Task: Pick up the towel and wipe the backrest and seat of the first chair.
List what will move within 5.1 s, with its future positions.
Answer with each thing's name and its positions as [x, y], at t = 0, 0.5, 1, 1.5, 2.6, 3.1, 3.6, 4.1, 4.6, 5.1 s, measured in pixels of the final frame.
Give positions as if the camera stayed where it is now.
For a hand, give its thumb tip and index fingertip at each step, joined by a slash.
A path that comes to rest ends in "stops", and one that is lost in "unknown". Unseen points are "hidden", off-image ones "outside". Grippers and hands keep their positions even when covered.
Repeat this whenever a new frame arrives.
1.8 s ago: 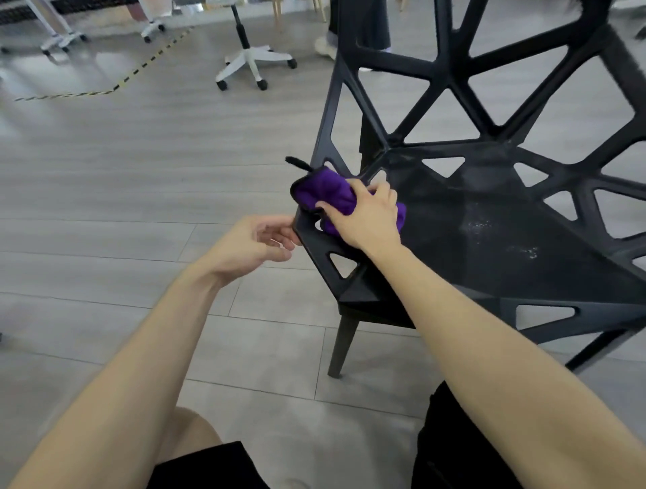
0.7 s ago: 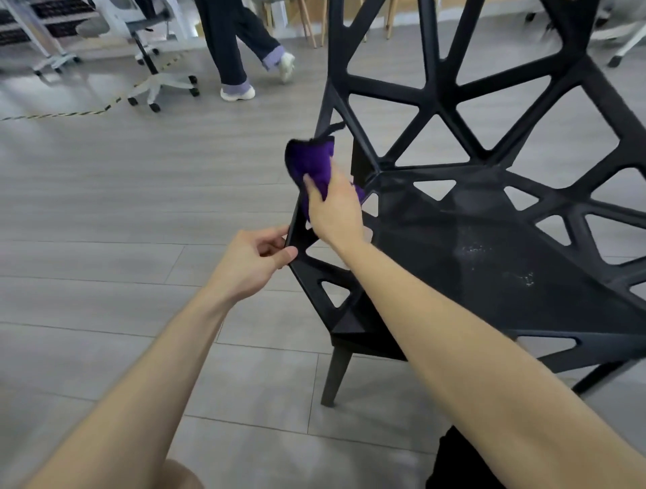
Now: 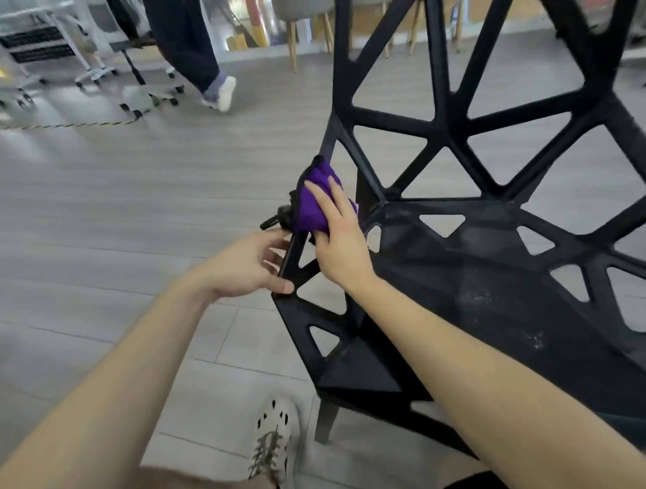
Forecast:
purple towel with black trim: [314, 199] [315, 191] [337, 203] [413, 202] [403, 206] [461, 207] [500, 209] [487, 198] [500, 208] [464, 249]
left hand: [287, 288]/[305, 244] [292, 266]/[312, 218] [301, 249]/[317, 216] [301, 250]/[325, 213] [393, 238]/[349, 244] [373, 229]/[346, 242] [378, 243]/[348, 236] [375, 243]/[348, 236] [373, 241]/[348, 239] [370, 242]/[347, 242]
right hand: [318, 232]/[306, 183] [331, 219]/[314, 177] [362, 220]/[335, 179] [424, 221]/[405, 201] [399, 216]/[399, 204] [461, 220]/[456, 205] [479, 208]/[499, 200] [478, 204]/[482, 195] [493, 215]/[507, 204] [450, 258]/[458, 236]

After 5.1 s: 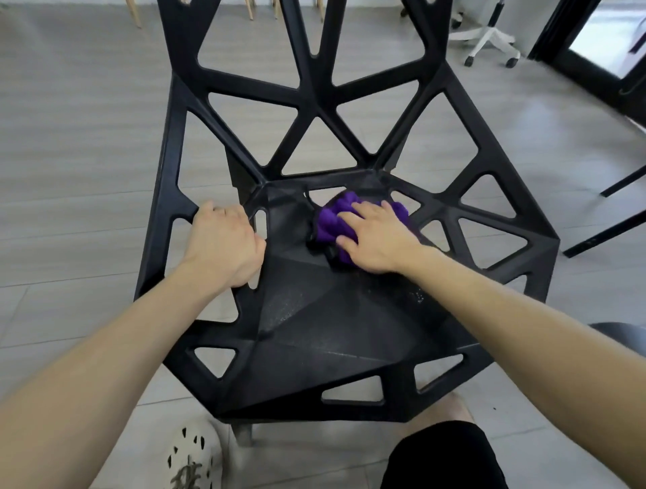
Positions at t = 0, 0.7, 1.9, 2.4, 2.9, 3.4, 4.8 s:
purple towel with black trim: [351, 224] [373, 270] [398, 258] [424, 279] [463, 290] [402, 345] [330, 377]
left hand: [255, 233]/[229, 236] [319, 255]/[290, 225] [342, 334]/[298, 255] [346, 339]/[297, 275] [352, 345]/[309, 266] [348, 329]/[308, 264] [352, 352]/[315, 260]
right hand: [339, 236]/[344, 211] [350, 283]/[361, 255] [375, 259]/[379, 228] [402, 279]/[406, 257] [426, 282]/[452, 275] [361, 344]/[386, 322] [300, 391]/[321, 349]

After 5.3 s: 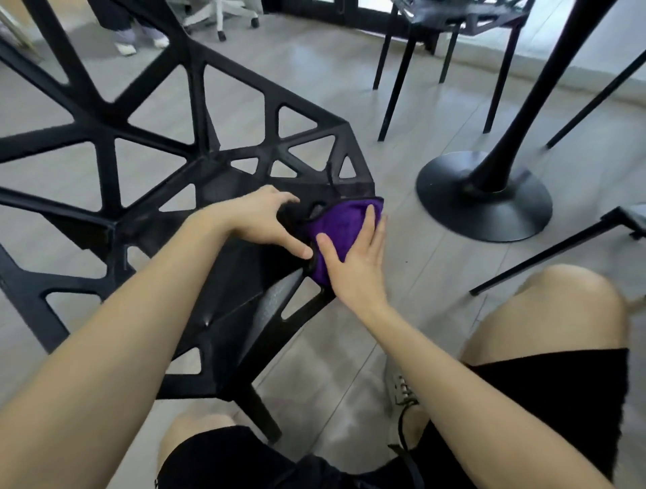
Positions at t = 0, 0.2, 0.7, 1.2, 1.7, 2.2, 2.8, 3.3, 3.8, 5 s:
purple towel with black trim: [339, 232] [345, 198] [347, 164] [309, 135] [262, 113] [244, 107] [214, 88] [298, 138] [310, 137] [276, 158]
left hand: [310, 259]/[295, 198] [329, 246]/[309, 205] [329, 242]/[312, 206] [320, 252]/[307, 214] [299, 204]/[246, 174] [298, 206]/[246, 172] [297, 207]/[248, 173] [300, 204]/[248, 171] [304, 202]/[248, 175] [261, 238]/[206, 231]
right hand: [320, 236]/[371, 208] [326, 189]/[372, 165] [343, 138]/[363, 153] [285, 116]/[315, 114] [231, 93]/[262, 90] [234, 79]/[249, 81] [199, 59]/[215, 74] [301, 125]/[317, 121] [314, 131]/[324, 123] [292, 179]/[277, 166]

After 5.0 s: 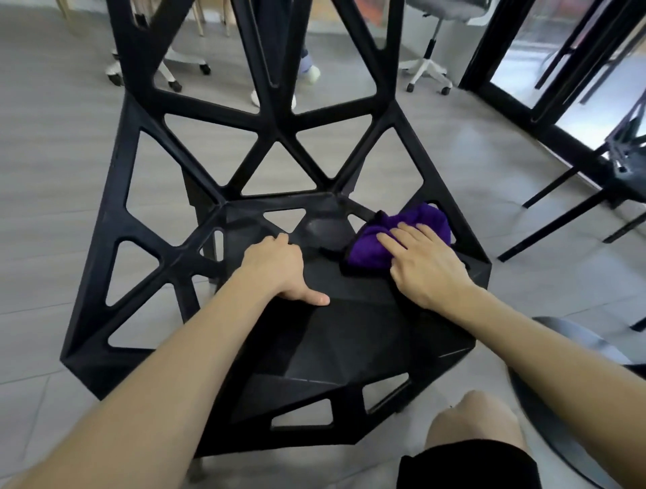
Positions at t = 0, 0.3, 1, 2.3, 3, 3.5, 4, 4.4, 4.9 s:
purple towel with black trim: [396, 236] [376, 223] [411, 252] [425, 287] [425, 305] [374, 222] [357, 172] [385, 140] [315, 207]
left hand: [331, 304]/[290, 258] [334, 302]/[288, 250] [373, 316]/[324, 264] [376, 318]/[325, 260] [377, 318]/[325, 261] [342, 296]/[313, 227] [343, 291]/[320, 224] [340, 292]/[317, 226] [330, 286]/[294, 243]
right hand: [397, 265]/[391, 241] [374, 247]/[371, 230] [409, 271]/[405, 247] [416, 303]/[408, 292] [429, 322]/[430, 297] [374, 231]/[372, 219] [361, 188]/[361, 183] [393, 139]/[395, 130] [321, 197]/[313, 184]

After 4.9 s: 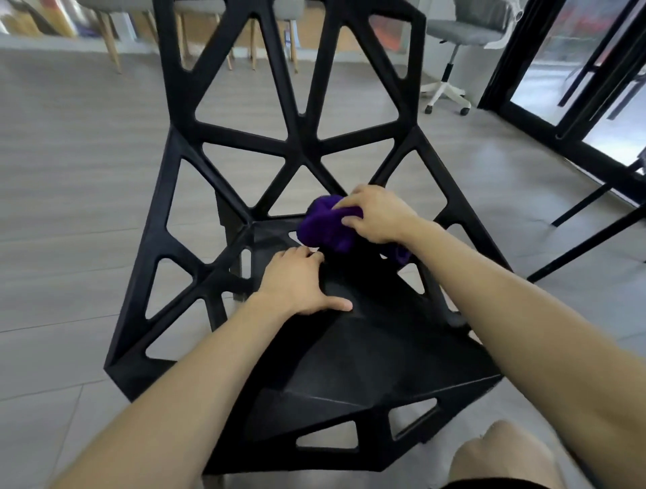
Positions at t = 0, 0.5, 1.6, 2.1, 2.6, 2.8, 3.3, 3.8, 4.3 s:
purple towel with black trim: [338, 226] [313, 265] [256, 223] [256, 223] [234, 235] [226, 262] [177, 233] [195, 221] [178, 195]
left hand: [354, 304]/[318, 261] [275, 269]/[266, 242] [232, 261]/[226, 245] [197, 282]/[209, 248] [132, 277]/[121, 244] [123, 282]/[129, 245] [96, 282]/[123, 251] [85, 288]/[113, 262] [74, 293]/[104, 271]
right hand: [345, 216]/[336, 204] [313, 286]/[316, 263] [265, 228]/[261, 212] [267, 230]/[263, 213] [243, 250]/[242, 236] [238, 269]/[231, 250] [182, 261]/[169, 234] [202, 213]/[195, 186] [178, 189]/[168, 159]

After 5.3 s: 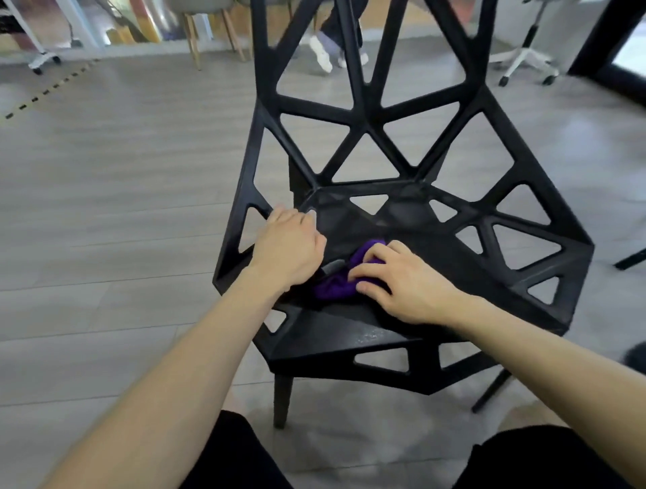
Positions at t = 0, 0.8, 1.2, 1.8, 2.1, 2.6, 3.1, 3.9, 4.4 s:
purple towel with black trim: [348, 274] [368, 221] [368, 240] [366, 181] [331, 244] [333, 229] [330, 284] [320, 352] [468, 293]
left hand: [315, 231]/[303, 227] [318, 219]/[307, 196] [313, 219]/[304, 205] [306, 223]/[303, 199] [295, 228]/[305, 196] [295, 224]/[305, 195] [281, 234]/[298, 211] [328, 248]/[354, 246] [366, 261]/[391, 260]
right hand: [357, 284]/[349, 278] [375, 219]/[368, 216] [376, 249]/[367, 239] [378, 188]/[373, 179] [340, 250]/[331, 245] [341, 231]/[335, 224] [332, 292]/[329, 284] [333, 379]/[316, 362] [455, 291]/[456, 277]

